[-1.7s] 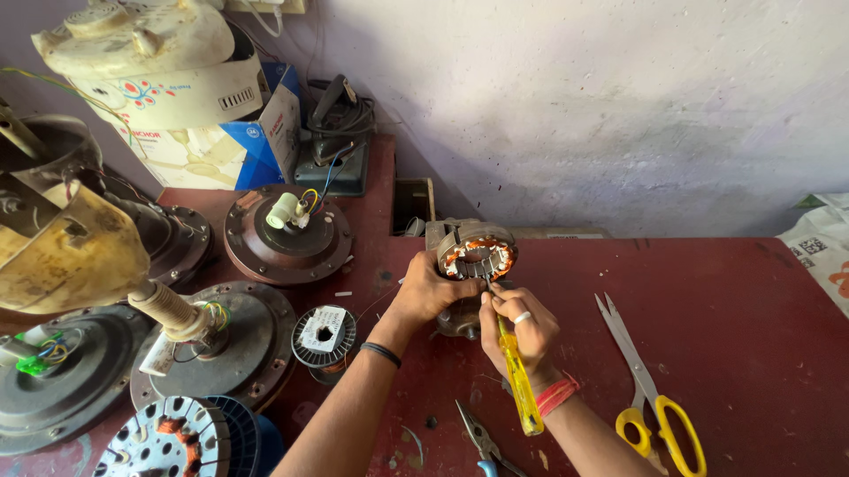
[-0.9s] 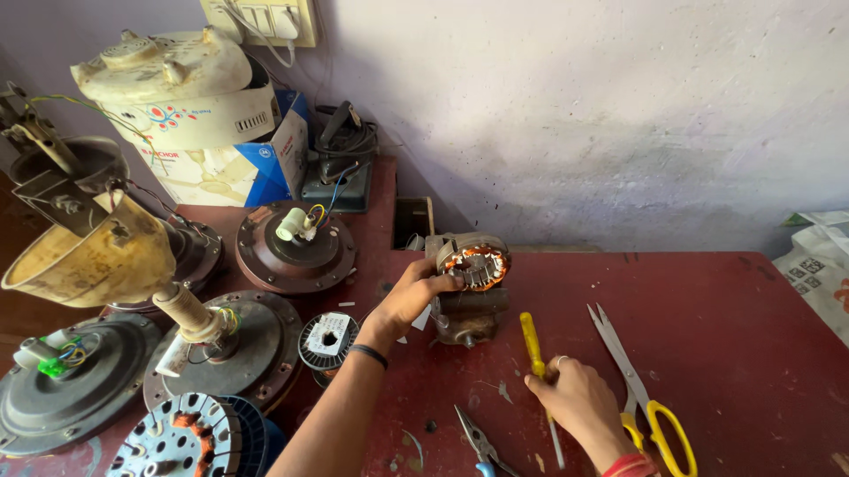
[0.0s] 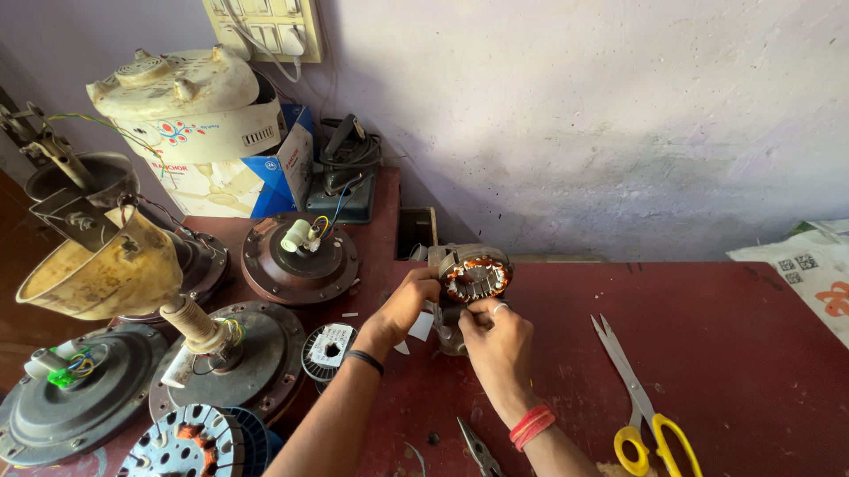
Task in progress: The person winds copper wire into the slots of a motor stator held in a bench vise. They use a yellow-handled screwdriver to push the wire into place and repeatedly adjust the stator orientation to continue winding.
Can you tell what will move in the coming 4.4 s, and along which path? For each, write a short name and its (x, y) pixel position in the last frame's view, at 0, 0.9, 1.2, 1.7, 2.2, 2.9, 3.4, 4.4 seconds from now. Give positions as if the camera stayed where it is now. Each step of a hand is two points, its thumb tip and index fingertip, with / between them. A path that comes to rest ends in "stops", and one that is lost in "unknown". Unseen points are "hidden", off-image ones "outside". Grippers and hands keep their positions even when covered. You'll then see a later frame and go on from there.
yellow-handled screwdriver: hidden hidden hidden hidden hidden (540, 435) (527, 388) (542, 287)
left hand: (435, 296)/(456, 289) (439, 278)/(449, 280) (458, 267)/(463, 271) (464, 271)/(461, 275) (441, 266)/(462, 249) (478, 301)/(469, 274) stops
right hand: (463, 310)/(466, 308) (467, 318)/(468, 309) (469, 314)/(468, 308) (469, 315)/(469, 309) (470, 319)/(472, 311) (496, 344)/(502, 340) (529, 412)/(540, 410) (501, 283)/(508, 294)

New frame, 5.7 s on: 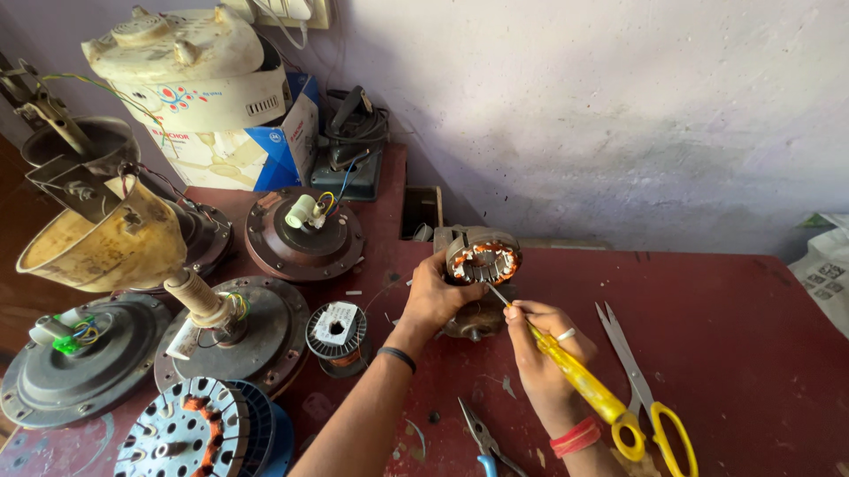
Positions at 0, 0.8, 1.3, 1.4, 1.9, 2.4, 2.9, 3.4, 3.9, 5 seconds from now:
yellow-handled screwdriver: (557, 354) (529, 350) (517, 348) (514, 348) (570, 373) (542, 374) stops
thin copper wire: hidden hidden hidden hidden (477, 306) (471, 350) (474, 291) (483, 286) (477, 277) (482, 297)
left hand: (485, 291)/(476, 262) (487, 287)/(479, 258) (481, 288)/(474, 261) (481, 288)/(476, 260) (481, 319)/(437, 252) (458, 407)/(458, 405) (462, 286)/(472, 322) (477, 283)/(482, 307) (473, 278)/(480, 295) (484, 297)/(499, 316)
right hand: (513, 311)/(524, 322) (498, 313)/(502, 310) (495, 299)/(504, 316) (491, 302)/(500, 314) (555, 378)/(568, 377) (473, 329)/(468, 301) (487, 286)/(486, 289) (533, 264)/(536, 241) (505, 260)/(483, 259) (497, 285)/(480, 253)

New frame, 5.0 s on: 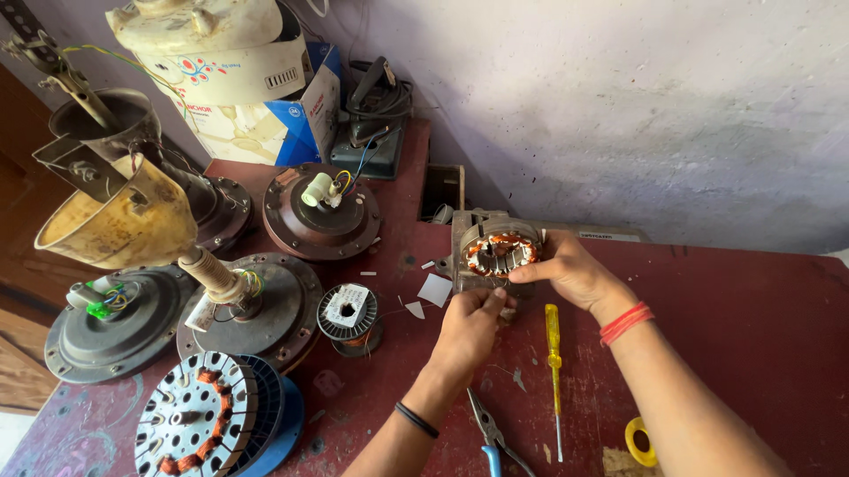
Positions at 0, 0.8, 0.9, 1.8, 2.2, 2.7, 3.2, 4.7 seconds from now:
thin copper wire: (499, 289) (488, 284) (486, 287) (482, 310) (483, 313) (486, 294) (486, 291) (482, 298)
left hand: (501, 288)/(515, 309) (488, 283)/(500, 309) (486, 288)/(499, 312) (487, 308)/(498, 340) (486, 314)/(496, 346) (478, 324)/(442, 294) (489, 296)/(473, 299) (473, 325)/(471, 324)
right hand: (515, 277)/(500, 242) (505, 287)/(494, 255) (506, 289)/(495, 255) (505, 284)/(495, 254) (503, 282)/(492, 259) (502, 284)/(497, 252) (498, 282)/(490, 256) (498, 283)/(491, 257)

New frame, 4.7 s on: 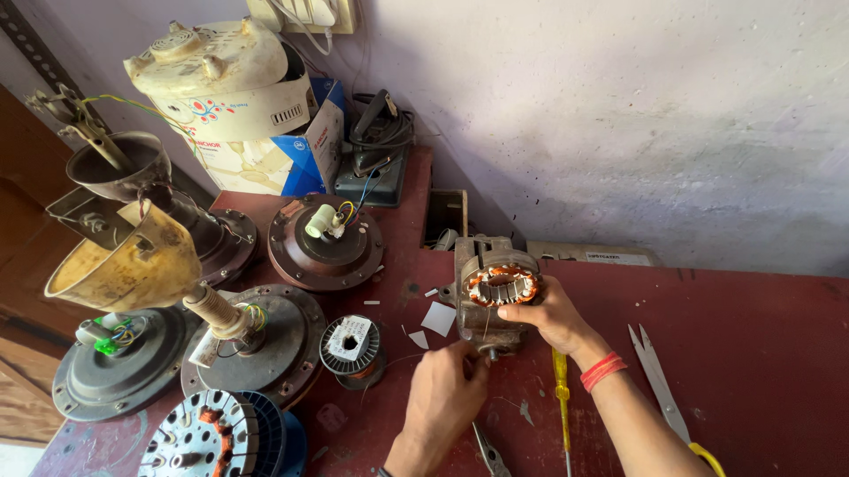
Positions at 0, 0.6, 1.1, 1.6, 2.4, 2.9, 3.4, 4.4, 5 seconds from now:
thin copper wire: (486, 331) (481, 362) (481, 362) (487, 354) (489, 355) (487, 382) (486, 386) (481, 387) (483, 344)
left hand: (478, 360)/(475, 358) (499, 313)/(492, 281) (505, 313)/(497, 291) (505, 311)/(497, 289) (505, 317)/(507, 288) (507, 320)/(509, 286) (503, 318)/(498, 285) (509, 327)/(495, 279) (476, 436)/(479, 437)
right hand: (502, 316)/(494, 288) (514, 323)/(527, 284) (524, 333)/(539, 317) (483, 371)/(497, 347) (483, 374)/(476, 379) (484, 445)/(482, 450) (481, 442)/(481, 440) (533, 412)/(551, 401) (488, 338)/(486, 320)

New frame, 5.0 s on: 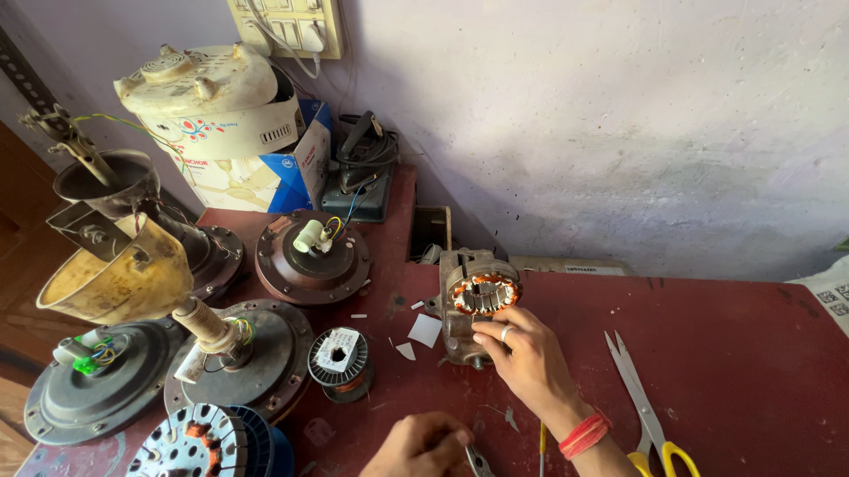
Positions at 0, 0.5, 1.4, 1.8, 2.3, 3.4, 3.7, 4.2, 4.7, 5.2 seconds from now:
thin copper wire: (472, 347) (473, 329) (476, 306) (478, 313) (476, 316) (473, 336) (473, 334) (475, 319) stops
left hand: (467, 434)/(470, 437) (460, 338)/(471, 370) (474, 305)/(494, 322) (474, 314)/(498, 333) (473, 314)/(494, 340) (470, 344)/(491, 374) (471, 342)/(486, 368) (475, 319)/(494, 349) (476, 318)/(492, 348) (472, 323)/(481, 352)
right hand: (477, 339)/(475, 322) (480, 328)/(480, 319) (517, 310)/(493, 279) (496, 317)/(494, 296) (489, 313)/(481, 293) stops

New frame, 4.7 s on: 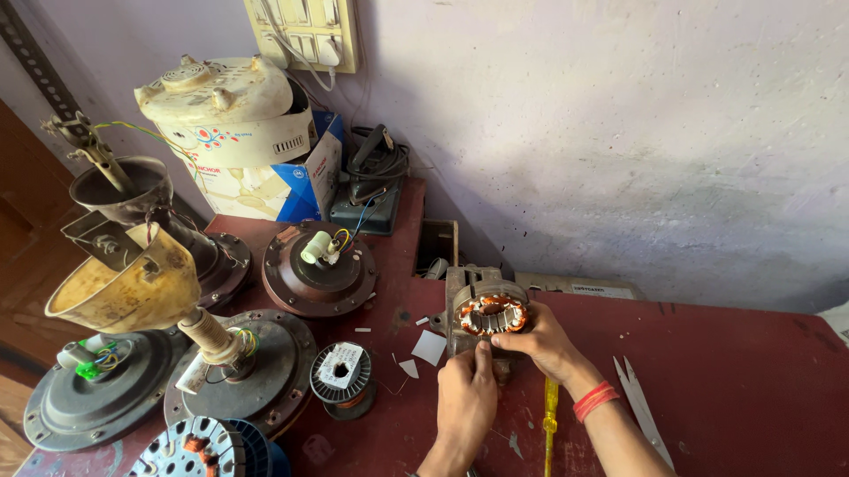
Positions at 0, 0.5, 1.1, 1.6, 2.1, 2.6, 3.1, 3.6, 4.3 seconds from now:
yellow-handled screwdriver: (549, 427) (549, 427) (549, 427) (549, 427) (549, 427) (555, 430) (622, 287) (559, 237) (517, 239)
thin copper wire: (483, 339) (480, 343) (480, 346) (483, 381) stops
left hand: (483, 340)/(498, 372) (478, 346)/(486, 375) (477, 355)/(444, 337) (495, 334)/(491, 299) (498, 341)/(496, 312) (498, 341)/(495, 312) (496, 332)/(494, 300) (499, 340)/(498, 308) (498, 338)/(495, 294)
right hand: (498, 340)/(487, 311) (501, 338)/(490, 312) (500, 340)/(489, 316) (500, 332)/(496, 306) (548, 462)/outside (557, 457)/(563, 470) (618, 301)/(618, 305) (537, 256)/(547, 248) (503, 269)/(510, 257)

